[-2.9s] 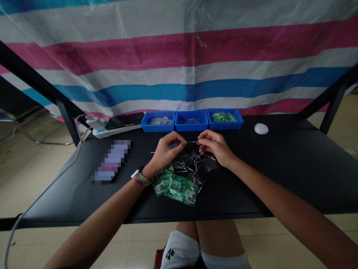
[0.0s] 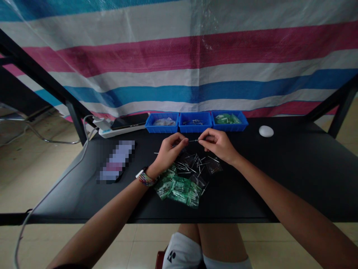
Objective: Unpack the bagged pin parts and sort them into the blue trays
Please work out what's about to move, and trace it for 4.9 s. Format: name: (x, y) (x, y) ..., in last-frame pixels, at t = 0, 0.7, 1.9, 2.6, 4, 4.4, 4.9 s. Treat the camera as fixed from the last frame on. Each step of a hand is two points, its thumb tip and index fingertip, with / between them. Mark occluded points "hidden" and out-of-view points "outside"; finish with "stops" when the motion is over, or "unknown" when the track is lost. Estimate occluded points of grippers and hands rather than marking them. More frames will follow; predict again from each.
left hand: (189, 139)/(186, 145) (190, 144)/(187, 142) (191, 145)/(189, 143) (187, 139)/(184, 137) (186, 143)/(188, 137) (196, 158)/(197, 154) (191, 147)/(192, 147)
right hand: (197, 142)/(201, 142) (199, 137)/(203, 137) (190, 144)/(193, 143) (190, 147)/(191, 139) (204, 125)/(203, 122) (199, 138)/(196, 139) (193, 144)/(194, 144)

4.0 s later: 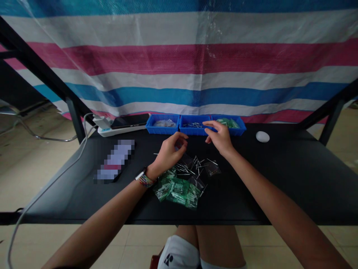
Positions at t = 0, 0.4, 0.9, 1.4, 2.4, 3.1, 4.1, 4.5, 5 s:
left hand: (186, 145)/(188, 140) (195, 160)/(196, 157) (191, 149)/(192, 149) (193, 150)/(192, 144) (192, 154)/(195, 151) (192, 160)/(195, 160) (190, 144)/(187, 144) stops
right hand: (204, 129)/(203, 125) (199, 141)/(196, 142) (194, 146)/(194, 146) (190, 150)/(193, 149) (207, 128)/(205, 130) (202, 140)/(198, 142) (197, 141)/(201, 141) stops

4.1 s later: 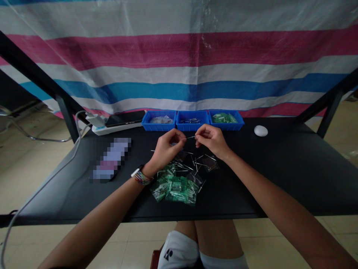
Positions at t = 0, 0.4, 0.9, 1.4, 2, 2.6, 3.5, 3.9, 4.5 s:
thin metal pin: hidden hidden hidden hidden (189, 152) (186, 142) (190, 139) hidden hidden
left hand: (187, 140)/(184, 141) (185, 137)/(183, 142) (186, 138)/(183, 140) (182, 136)/(184, 140) (182, 136)/(183, 140) (183, 137)/(178, 147) (186, 140)/(183, 141) stops
right hand: (193, 137)/(198, 136) (193, 137)/(198, 136) (193, 137)/(197, 137) (198, 132)/(196, 130) (194, 151)/(193, 153) (190, 143)/(192, 142) (193, 139)/(197, 138) (200, 130)/(199, 123) (202, 156)/(200, 156)

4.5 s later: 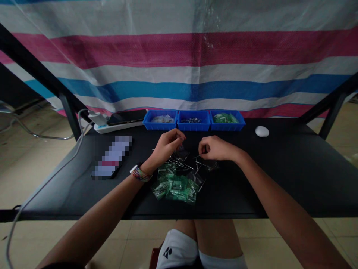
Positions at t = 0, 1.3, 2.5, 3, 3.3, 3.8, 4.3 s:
thin metal pin: (200, 155) (191, 137) hidden hidden hidden hidden hidden
thin metal pin: (211, 157) (211, 157) (211, 154) (192, 144) (192, 141) (193, 137) (196, 128)
left hand: (184, 140)/(185, 140) (187, 140)/(183, 141) (184, 140)/(185, 141) (188, 142)/(186, 148) (189, 141)/(187, 146) (189, 140)/(185, 142) (186, 138)/(186, 140)
right hand: (203, 156)/(201, 156) (194, 140)/(198, 138) (213, 155)/(212, 154) (195, 147)/(196, 144) (194, 145)/(195, 142) (198, 138)/(201, 137) (200, 129)/(204, 128)

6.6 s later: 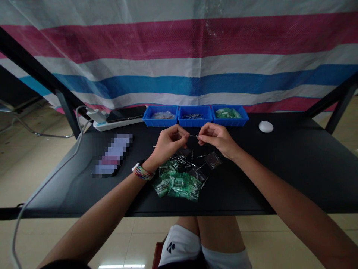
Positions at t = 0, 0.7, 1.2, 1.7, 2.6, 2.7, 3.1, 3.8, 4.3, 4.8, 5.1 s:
thin metal pin: (201, 156) (201, 156) (201, 156) (201, 156) (197, 139) (196, 138) (195, 134) (194, 136) (195, 136) hidden hidden
left hand: (192, 136)/(187, 138) (193, 137)/(187, 141) (189, 133)/(186, 136) (188, 134)/(188, 136) (191, 138)/(192, 142) (191, 137)/(191, 144) (192, 137)/(188, 139) (189, 135)/(186, 141) (191, 135)/(186, 139) (182, 128)/(182, 133) (183, 131)/(183, 135)
right hand: (197, 138)/(202, 136) (197, 139)/(202, 136) (199, 134)/(204, 133) (205, 135)/(205, 134) (199, 141)/(202, 138) (198, 140)/(201, 137) (199, 133)/(201, 133) (196, 139)/(201, 137) (196, 136)/(202, 135) (200, 133)/(199, 131) (210, 158)/(205, 154)

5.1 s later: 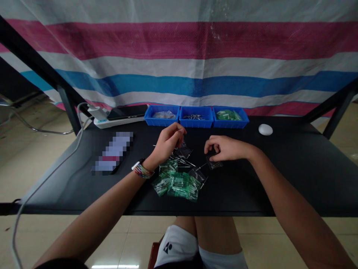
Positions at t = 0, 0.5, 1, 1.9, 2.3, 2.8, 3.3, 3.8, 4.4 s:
small clear plastic bag: (214, 161) (199, 142) (196, 134) (195, 135) (193, 137) (195, 137) (187, 115) (165, 115) (165, 115)
small clear zip bag: (186, 151) (186, 151) (186, 151) (186, 151) hidden hidden hidden (184, 149) (181, 143)
left hand: (184, 131)/(184, 135) (187, 133)/(186, 139) (193, 138)/(188, 138) (191, 135)/(183, 143) (190, 133)/(189, 143) (192, 138)/(189, 144) (187, 145)/(187, 152) (180, 136)/(181, 143) (180, 131)/(181, 132)
right hand: (209, 159)/(205, 155) (203, 140)/(207, 138) (200, 134)/(203, 134) (198, 137)/(201, 136) (198, 141)/(195, 143) (199, 135)/(203, 130) (188, 111)/(195, 111) (184, 135)/(185, 137) (188, 147)/(189, 149)

